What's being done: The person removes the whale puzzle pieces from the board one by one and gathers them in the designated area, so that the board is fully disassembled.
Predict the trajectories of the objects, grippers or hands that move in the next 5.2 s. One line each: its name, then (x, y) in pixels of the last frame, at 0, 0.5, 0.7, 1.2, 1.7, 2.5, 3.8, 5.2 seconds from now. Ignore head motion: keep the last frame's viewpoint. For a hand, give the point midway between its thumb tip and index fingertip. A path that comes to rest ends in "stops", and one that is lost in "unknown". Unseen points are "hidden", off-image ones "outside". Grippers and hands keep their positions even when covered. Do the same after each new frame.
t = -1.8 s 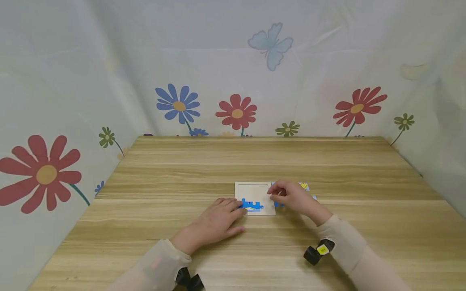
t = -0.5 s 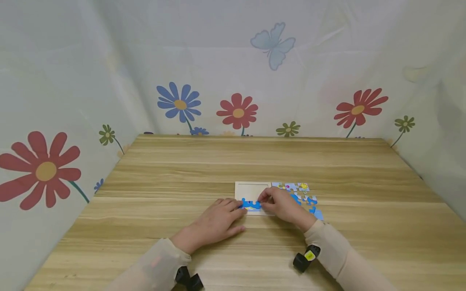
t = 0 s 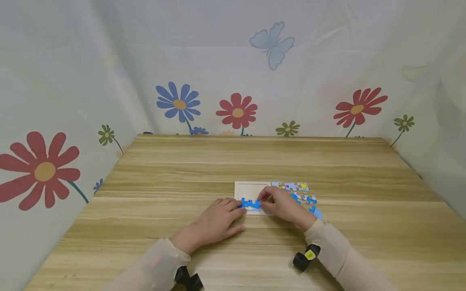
blue whale puzzle edge piece: (254, 206) (254, 206) (255, 206) (259, 200) (268, 198) (282, 202) (296, 213) (299, 214)
right hand: (255, 201) (254, 199) (255, 199) (260, 194) (269, 191) (282, 194) (294, 205) (285, 195)

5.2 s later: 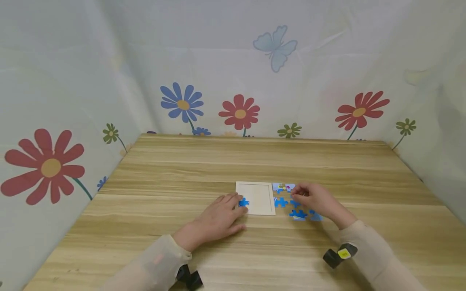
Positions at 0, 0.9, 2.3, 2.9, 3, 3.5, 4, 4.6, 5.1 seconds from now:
blue whale puzzle corner piece: (243, 203) (243, 203) (243, 203) (242, 205) (241, 205) (242, 204) (243, 203) (253, 196) (265, 198)
left hand: (242, 216) (237, 196) (235, 200) unknown
right hand: (286, 195) (264, 193) (241, 198) (240, 199) (240, 199) (241, 197) (241, 195) (251, 189) (263, 190)

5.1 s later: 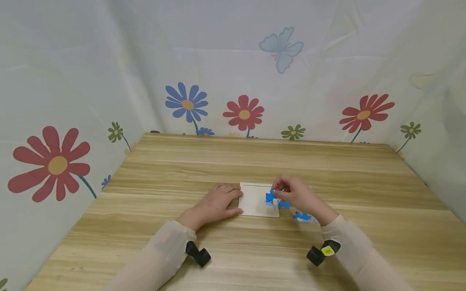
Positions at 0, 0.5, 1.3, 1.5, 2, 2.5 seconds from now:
blue whale puzzle corner piece: (270, 199) (281, 205) (287, 218) stops
right hand: (268, 191) (277, 197) (282, 208) stops

